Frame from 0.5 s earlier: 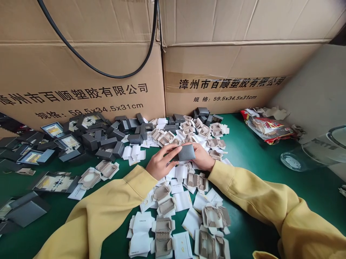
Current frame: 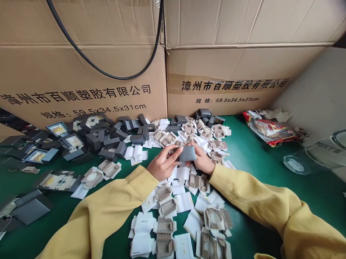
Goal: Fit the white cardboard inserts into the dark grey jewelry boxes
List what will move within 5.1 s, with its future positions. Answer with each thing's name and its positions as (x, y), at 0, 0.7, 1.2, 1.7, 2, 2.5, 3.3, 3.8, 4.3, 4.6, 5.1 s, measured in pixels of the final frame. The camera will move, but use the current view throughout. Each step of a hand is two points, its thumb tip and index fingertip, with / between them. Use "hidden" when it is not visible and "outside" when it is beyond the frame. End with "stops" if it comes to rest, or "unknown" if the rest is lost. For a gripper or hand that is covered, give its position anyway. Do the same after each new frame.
dark grey jewelry box: (188, 154) (171, 131) (138, 126) (134, 126) (132, 130) stops
dark grey jewelry box: hidden hidden hidden hidden hidden hidden (113, 125) (125, 111) (177, 156) (178, 158) (170, 149)
left hand: (176, 162)/(183, 149) (162, 144)/(164, 128) (139, 131)/(136, 119) (132, 128)/(125, 118) (119, 125)/(113, 118) (112, 128)/(108, 123) (109, 125)/(113, 120) (117, 115)/(121, 112) (171, 153)/(175, 154) (175, 156)/(177, 149) (165, 143)/(171, 143)
right hand: (184, 154)/(187, 151) (189, 148)/(187, 139) (187, 150)/(183, 145) (186, 151)/(182, 146) (186, 151)/(182, 146) (186, 151)/(182, 147) (186, 152)/(182, 148) (186, 151)/(182, 147) (184, 157)/(181, 147) (187, 153)/(183, 148) (181, 161)/(182, 158)

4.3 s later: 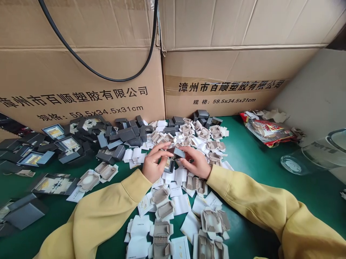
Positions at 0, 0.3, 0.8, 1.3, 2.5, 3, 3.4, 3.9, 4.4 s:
dark grey jewelry box: (174, 158) (175, 160) (167, 151) (169, 152) (169, 153) (166, 151) (163, 148) stops
white cardboard insert with brown inside: (196, 185) (196, 185) (196, 185) (196, 185) (196, 185) (188, 178) (182, 156) (184, 151) (182, 148)
white cardboard insert: (175, 176) (175, 176) (175, 176) (175, 176) (175, 176) (175, 176) (175, 176) (175, 176) (172, 167)
left hand: (168, 155)/(172, 156) (172, 158)/(174, 151) (162, 145)/(168, 145) (166, 147)/(169, 146) (163, 147)/(170, 145) (161, 146)/(169, 144) stops
right hand: (181, 159)/(179, 149) (184, 155)/(180, 149) (178, 163)/(180, 160) (179, 159)/(179, 158) (188, 160)/(189, 160) (197, 180)/(189, 173) (186, 165)/(186, 158) (192, 155)/(189, 147) (182, 171)/(178, 160)

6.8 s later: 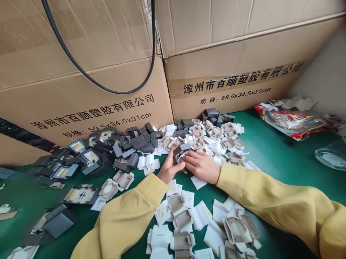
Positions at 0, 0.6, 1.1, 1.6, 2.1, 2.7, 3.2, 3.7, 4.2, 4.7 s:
left hand: (186, 161)/(182, 145) (178, 151)/(178, 143) (177, 151)/(178, 144) (177, 151)/(178, 145) (179, 151)/(180, 146) (178, 153)/(178, 149) (180, 154)/(180, 150) (177, 152)/(179, 149) (180, 154)/(181, 150) (180, 154)/(181, 151)
right hand: (183, 167)/(187, 165) (189, 164)/(178, 155) (187, 163)/(178, 157) (186, 165)/(179, 159) (186, 164)/(178, 158) (188, 168)/(175, 164) (190, 165)/(180, 163) (201, 149)/(195, 146) (212, 153)/(211, 148) (215, 150)/(212, 141)

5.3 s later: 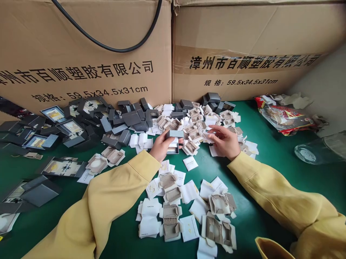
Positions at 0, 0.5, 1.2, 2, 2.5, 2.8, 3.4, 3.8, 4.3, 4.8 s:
white cardboard insert: (210, 135) (201, 127) (182, 131) (174, 124) (179, 121) (179, 121) (186, 119) (186, 119) (186, 119) hidden
white cardboard insert: hidden hidden hidden hidden hidden hidden hidden (202, 132) (202, 132) (207, 124)
right hand: (210, 135)/(211, 125) (206, 127)/(206, 114) (187, 132)/(181, 127) (181, 128)/(174, 118) (179, 125)/(177, 115) (182, 124)/(177, 114) (196, 117)/(196, 117) (201, 132)/(201, 127) (205, 127)/(202, 117) (217, 111)/(210, 118)

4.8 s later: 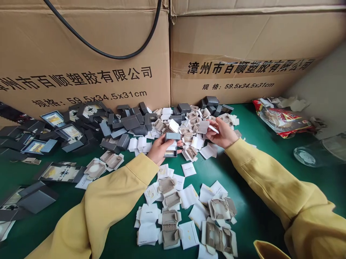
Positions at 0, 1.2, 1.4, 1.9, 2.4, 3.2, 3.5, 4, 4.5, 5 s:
white cardboard insert: (206, 127) (174, 144) (176, 144) (176, 145) (177, 144) (174, 143) (174, 146) (176, 147) (177, 149) (174, 148)
right hand: (216, 114)/(209, 121) (181, 141)/(176, 140) (182, 140)/(177, 138) (182, 140)/(178, 139) (182, 140)/(175, 138) (182, 144)/(177, 142) (180, 143)/(176, 143) (180, 142)/(175, 140) (183, 140)/(181, 135) (184, 144)/(184, 133)

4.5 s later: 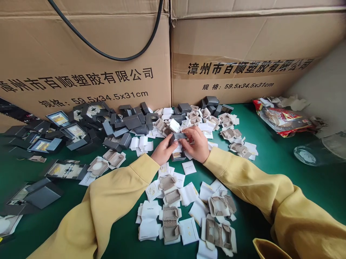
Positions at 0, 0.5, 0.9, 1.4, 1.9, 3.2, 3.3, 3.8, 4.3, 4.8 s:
dark grey jewelry box: (178, 145) (176, 145) (176, 145) (175, 144) (173, 150) (172, 147) (171, 146) (169, 144) (173, 147) (173, 149)
white cardboard insert: (177, 147) (175, 146) (175, 146) (175, 146) (174, 151) (173, 148) (173, 147) (170, 146) (174, 149) (174, 151)
left hand: (178, 142)/(181, 137) (177, 141)/(179, 137) (176, 140)/(177, 136) (176, 140)/(178, 135) (176, 144)/(183, 142) (175, 140)/(181, 138) (174, 139)/(180, 137) (171, 137)/(176, 135) (175, 142)/(181, 139) (176, 143)/(181, 142)
right hand: (183, 139)/(182, 134) (185, 142)/(184, 132) (184, 148)/(186, 141) (196, 146)/(191, 142) (196, 144)/(196, 133) (198, 141)/(199, 134) (198, 140)/(198, 133) (190, 151)/(187, 136) (189, 155)/(185, 141) (189, 158)/(184, 141)

